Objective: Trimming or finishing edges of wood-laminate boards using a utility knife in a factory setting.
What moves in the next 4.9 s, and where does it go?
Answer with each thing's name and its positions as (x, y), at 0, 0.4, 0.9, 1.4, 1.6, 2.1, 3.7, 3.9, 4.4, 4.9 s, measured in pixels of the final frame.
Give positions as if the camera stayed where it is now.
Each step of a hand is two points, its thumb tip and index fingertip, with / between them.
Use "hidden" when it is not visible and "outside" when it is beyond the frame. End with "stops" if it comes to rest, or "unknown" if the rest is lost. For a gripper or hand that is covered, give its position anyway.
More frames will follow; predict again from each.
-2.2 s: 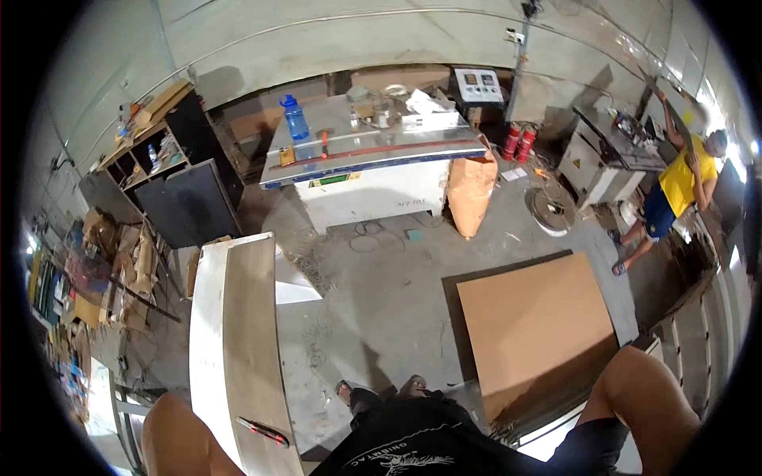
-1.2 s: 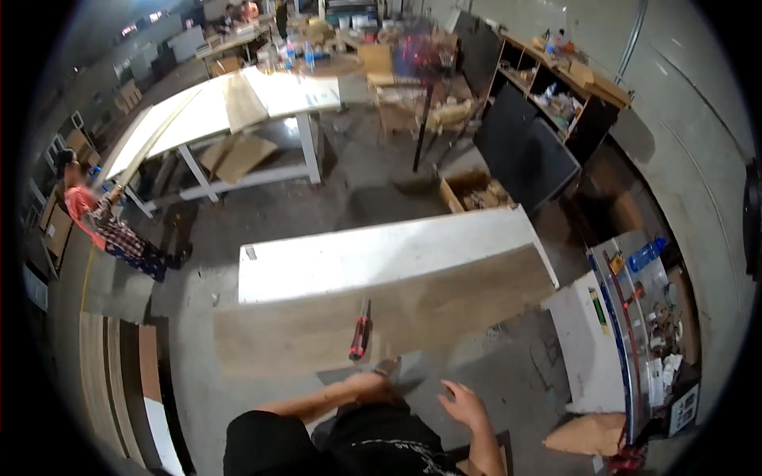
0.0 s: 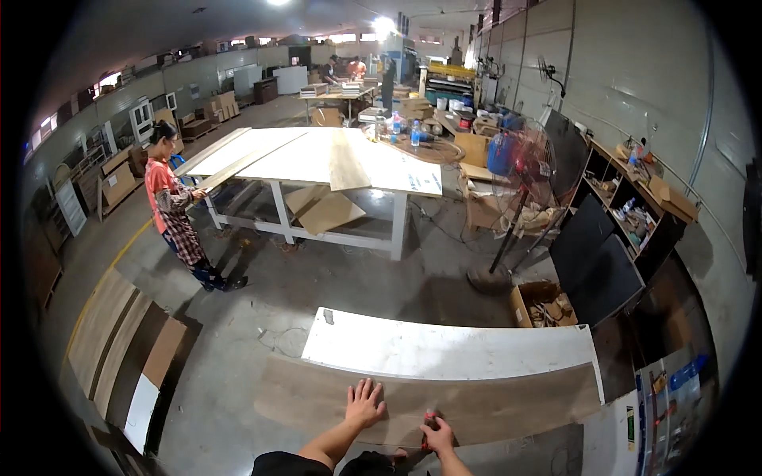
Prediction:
red and black utility knife: (430, 426) outside (362, 422) (290, 408) (302, 401) (307, 396) (255, 371) (251, 349) (263, 337) (262, 340)
left hand: (383, 402)/(377, 382) (311, 416)/(304, 399) (271, 406)/(278, 413) (270, 399)/(275, 403) (276, 377)/(278, 382) (275, 361)/(281, 352) (316, 385)/(327, 397) (332, 396)/(350, 404) (324, 392)/(343, 401) (323, 393)/(341, 402)
right hand: (422, 428)/(430, 416) (444, 470)/(440, 471) (367, 417)/(371, 415) (298, 410)/(301, 411) (308, 404)/(311, 405) (306, 397)/(311, 399) (258, 368)/(262, 375) (250, 346)/(251, 352) (256, 335)/(260, 342) (254, 337)/(256, 346)

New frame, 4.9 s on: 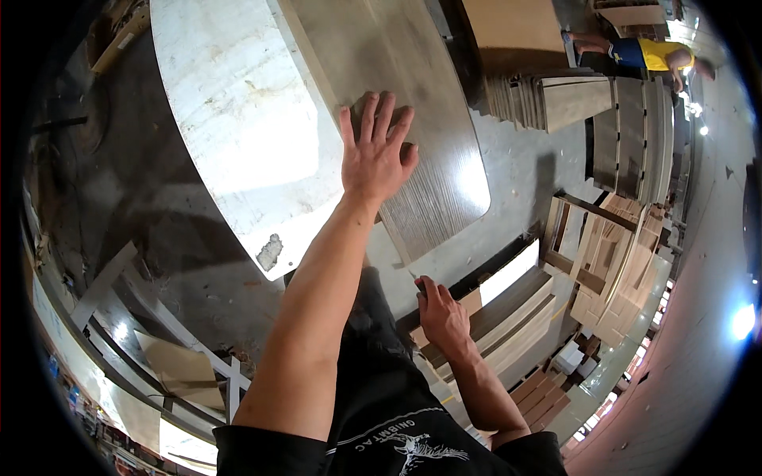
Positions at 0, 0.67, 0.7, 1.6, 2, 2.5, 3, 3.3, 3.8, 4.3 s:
red and black utility knife: (419, 284) (417, 283) (417, 283) (417, 283) (417, 286) (414, 299) (412, 308) (404, 319) (377, 313) (349, 306)
left hand: (412, 145)/(408, 109) (413, 147)/(411, 111) (413, 147)/(411, 111) (413, 147)/(410, 111) (412, 147)/(409, 112) (413, 148)/(411, 111) (409, 156)/(413, 122) (393, 256)/(418, 237) (385, 245)/(415, 225) (409, 161)/(427, 136)
right hand: (422, 295)/(425, 280) (418, 294)/(422, 282) (418, 294)/(422, 282) (417, 291)/(417, 282) (419, 296)/(419, 285) (413, 307)/(417, 298) (408, 315)/(411, 312) (397, 321)/(396, 317) (373, 316)/(370, 312) (350, 314)/(349, 304)

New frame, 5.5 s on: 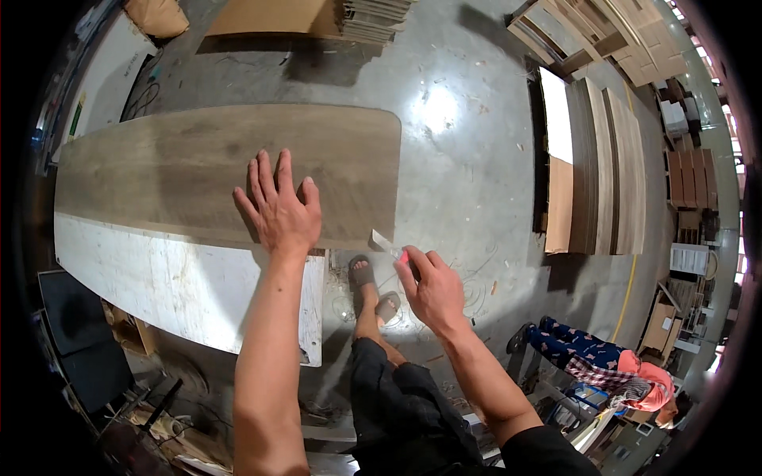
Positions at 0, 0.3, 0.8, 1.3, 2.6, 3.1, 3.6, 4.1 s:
red and black utility knife: (401, 256) (403, 245) (413, 133) (417, 155) (325, 103) (244, 103) (362, 123) (349, 147)
long wood-grain laminate board: (214, 173) (121, 159) stops
left hand: (303, 182)/(282, 151) (305, 183)/(283, 152) (310, 188)/(286, 153) (313, 196)/(285, 160) (324, 201)/(293, 166) (329, 190)/(300, 162) (299, 195)/(264, 183) (256, 212)/(235, 236)
right hand: (400, 266)/(407, 255) (402, 251)/(408, 244) (411, 137)/(418, 139) (422, 161)/(424, 151) (330, 106)/(324, 97) (247, 103)/(254, 103) (360, 131)/(361, 124) (349, 149)/(349, 143)

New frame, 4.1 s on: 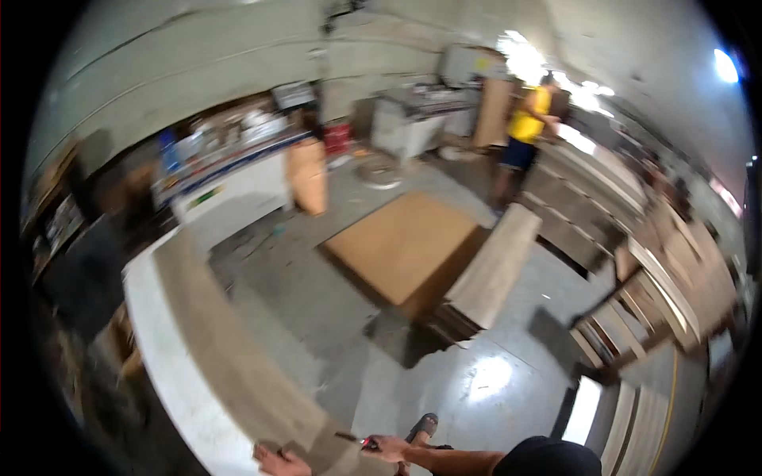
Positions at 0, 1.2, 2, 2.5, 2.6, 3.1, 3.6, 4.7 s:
red and black utility knife: (367, 444) (391, 392) (311, 381) (315, 379) (314, 378) (264, 324) (317, 375) (265, 323)
right hand: (365, 448)/(370, 439) (395, 391)/(392, 396) (311, 386)/(310, 378) (317, 384)/(315, 376) (315, 382)/(313, 374) (261, 328)/(270, 325) (313, 382)/(316, 379) (262, 325)/(269, 323)

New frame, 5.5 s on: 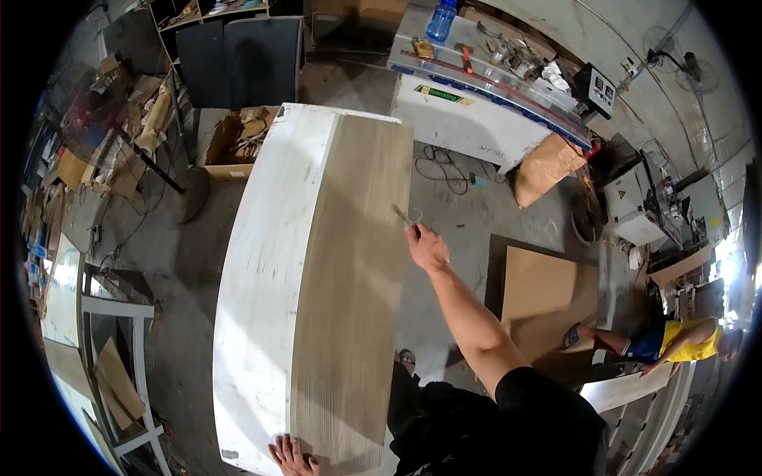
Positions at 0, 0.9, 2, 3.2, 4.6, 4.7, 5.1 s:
red and black utility knife: (414, 228) (447, 177) (437, 141) hidden (457, 81) (459, 82) (457, 101)
left hand: (312, 453)/(293, 433) (337, 436)/(302, 416) (343, 246)/(323, 227) (360, 197)/(334, 190) (409, 91)/(405, 93) (393, 110)/(385, 107) (356, 147)/(335, 142)
right hand: (414, 226)/(419, 228) (431, 177)/(429, 179) (428, 143)/(432, 142) (433, 115)/(435, 119) (451, 79)/(445, 83) (453, 82)/(448, 83) (454, 104)/(454, 106)

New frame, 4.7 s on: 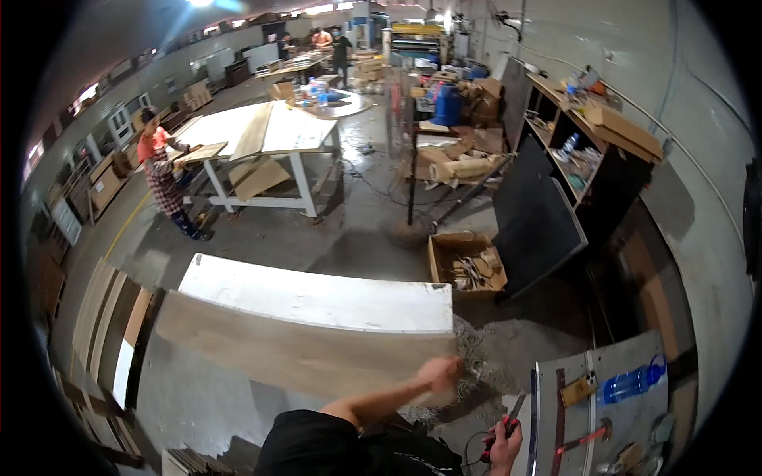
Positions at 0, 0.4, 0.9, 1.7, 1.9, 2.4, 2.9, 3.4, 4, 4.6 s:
red and black utility knife: (505, 428) (491, 434) (470, 426) (449, 423) (442, 432) (456, 408) (433, 424) (414, 418) (443, 439) (431, 422)
left hand: (457, 372)/(461, 364) (413, 349)/(413, 329) stops
right hand: (500, 422)/(502, 417) (483, 432)/(483, 433) (465, 427)/(474, 424) (449, 426)/(455, 425) (443, 434)/(448, 435) (453, 408)/(452, 405) (433, 419)/(433, 417) (406, 408)/(405, 411) (443, 402)/(440, 412) (454, 415)/(452, 415)

